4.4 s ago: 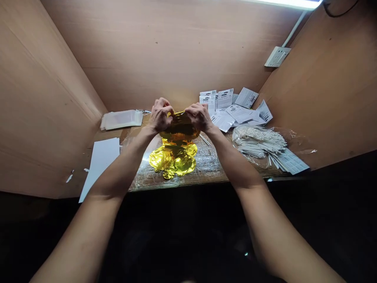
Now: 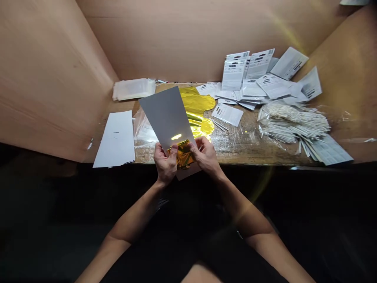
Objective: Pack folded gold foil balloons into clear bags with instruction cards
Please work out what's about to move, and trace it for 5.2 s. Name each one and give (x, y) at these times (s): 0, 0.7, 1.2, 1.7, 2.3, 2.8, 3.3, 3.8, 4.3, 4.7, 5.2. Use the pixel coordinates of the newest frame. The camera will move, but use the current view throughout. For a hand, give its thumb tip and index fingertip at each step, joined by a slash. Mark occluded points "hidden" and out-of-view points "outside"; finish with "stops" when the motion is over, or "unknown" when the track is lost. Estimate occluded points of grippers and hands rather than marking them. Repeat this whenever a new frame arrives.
white folding instruction card: (173, 132) (204, 172) (190, 145) (188, 144) (196, 150) (201, 164) (184, 168) (188, 161) (190, 158) (196, 156) (200, 152)
clear plastic bag: hidden hidden hidden hidden (151, 127) (140, 111) (124, 88) (174, 122) (181, 127) (194, 154) (200, 152)
thin white straw: hidden (223, 126) (214, 119) (204, 146) hidden hidden hidden hidden hidden hidden hidden
left hand: (177, 146)/(169, 146) (202, 163)/(193, 160) (186, 133)/(182, 133) (181, 133)/(177, 133) (186, 132)/(181, 131) unknown
right hand: (187, 145)/(193, 147) (204, 150)/(209, 161) (210, 121)/(209, 127) (199, 136)/(205, 142) (202, 143)/(196, 146) (206, 154)/(200, 154) (189, 155)/(182, 158) (192, 151)/(191, 158) (198, 160)/(198, 160) (201, 161)/(207, 161) (204, 161)/(204, 166)

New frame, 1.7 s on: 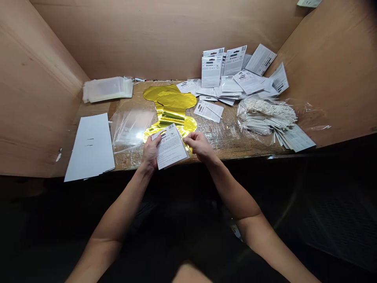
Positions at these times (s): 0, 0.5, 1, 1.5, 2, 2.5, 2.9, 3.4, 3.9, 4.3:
white folding instruction card: (170, 146) (178, 152) (184, 166) (164, 174) (169, 165) (172, 161) (178, 159) (183, 153) (186, 151) (183, 137)
clear plastic bag: hidden (130, 131) (113, 115) (88, 91) (152, 125) (160, 130) (177, 156) (183, 153) (186, 151) (183, 137)
right hand: (181, 137)/(188, 142) (185, 145)/(180, 147) (189, 156)/(184, 155) (170, 159)/(165, 162) (174, 154)/(174, 160) (181, 162)/(182, 162) (185, 162)/(191, 161) (188, 163)/(189, 167) (190, 166)/(189, 174) (185, 157)/(181, 155)

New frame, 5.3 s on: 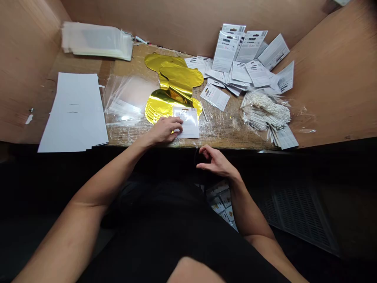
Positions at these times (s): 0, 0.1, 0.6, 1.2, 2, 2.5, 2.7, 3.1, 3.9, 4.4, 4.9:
gold foil balloon: (173, 90) (173, 90) (173, 90) (174, 86) (175, 82) (176, 111) (174, 130) (177, 133) (190, 115) (193, 146) (188, 140)
white folding instruction card: (186, 123) (188, 127) (187, 132) (239, 76) (223, 86) stops
clear plastic bag: (186, 123) (188, 127) (187, 132) (239, 76) (223, 86) stops
left hand: (179, 134)/(183, 135) (179, 138)/(181, 139) (183, 142)/(183, 143) unknown
right hand: (195, 163)/(198, 156) (195, 161)/(197, 150) (194, 142)/(199, 141) (228, 78)/(232, 80) (200, 21)/(199, 42) (185, 133)/(179, 136) (184, 144)/(180, 146) (187, 137)/(187, 133) (206, 105)/(199, 112) (199, 128)/(196, 131) (190, 138)/(187, 134)

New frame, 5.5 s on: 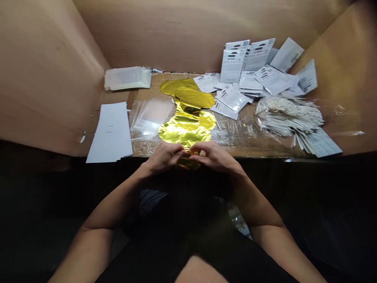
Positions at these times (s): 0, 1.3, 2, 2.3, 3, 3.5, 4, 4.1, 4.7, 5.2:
gold foil balloon: (187, 160) (187, 148) hidden hidden hidden hidden hidden hidden hidden hidden
white folding instruction card: (111, 132) (180, 124) (201, 168) (197, 151) (187, 141) (191, 147) (201, 151) (201, 152) (198, 155) (187, 170)
clear plastic bag: hidden hidden hidden hidden hidden (151, 117) (151, 117) (150, 119) (143, 117) (180, 152)
thin white straw: hidden hidden hidden (221, 124) (207, 146) hidden hidden hidden hidden hidden
left hand: (187, 154)/(185, 159) (185, 134)/(178, 132) (202, 152)/(193, 157) (200, 134)/(194, 137) (186, 129)/(175, 123) (189, 135)/(183, 132) (147, 113)/(136, 108) (142, 113)/(133, 111) (140, 104)/(136, 103) (182, 133)/(183, 137)
right hand: (190, 156)/(192, 159) (191, 145)/(197, 144) (200, 149)/(208, 156) (205, 136)/(204, 146) (204, 137)/(210, 143) (204, 138)/(199, 146) (210, 146)/(203, 146) (210, 146)/(203, 145) (205, 148)/(199, 146) (193, 158)/(187, 163)

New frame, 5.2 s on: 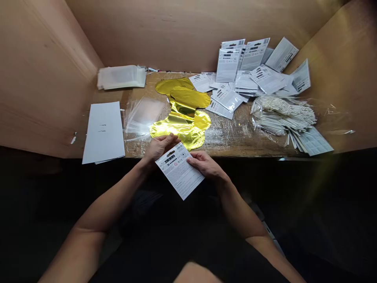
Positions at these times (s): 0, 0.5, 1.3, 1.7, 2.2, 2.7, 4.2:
gold foil balloon: (182, 112) (182, 112) (182, 112) (182, 112) (182, 112) (182, 112) (181, 121)
white folding instruction card: (181, 171) (189, 164) (193, 150) (198, 150) (199, 131) (200, 128) (223, 102)
clear plastic bag: (174, 153) (188, 162) (193, 150) (199, 150) (200, 131) (200, 128) (223, 102)
left hand: (175, 133)/(177, 138) (183, 149)/(179, 145) (198, 153)/(196, 150) (200, 165)/(201, 151) (202, 144)/(200, 145) (197, 138)/(200, 141) (181, 101)/(172, 108)
right hand: (186, 159)/(181, 164) (195, 156)/(193, 161) (198, 162)/(201, 161) (206, 161)/(204, 168) (210, 151)/(207, 154) (197, 149)/(194, 150) (203, 101)/(206, 111)

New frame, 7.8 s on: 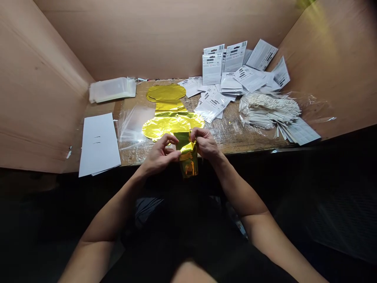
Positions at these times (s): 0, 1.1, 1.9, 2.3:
gold foil balloon: (187, 156) (181, 162) (159, 150) (178, 159)
white folding instruction card: (99, 144) (103, 147) (145, 129) (169, 138)
left hand: (180, 151)/(177, 144) (112, 146)/(97, 142) (153, 143)/(145, 142) (165, 141)/(163, 140)
right hand: (189, 134)/(191, 138) (182, 155)/(185, 158) (162, 146)/(169, 147) (182, 146)/(185, 152)

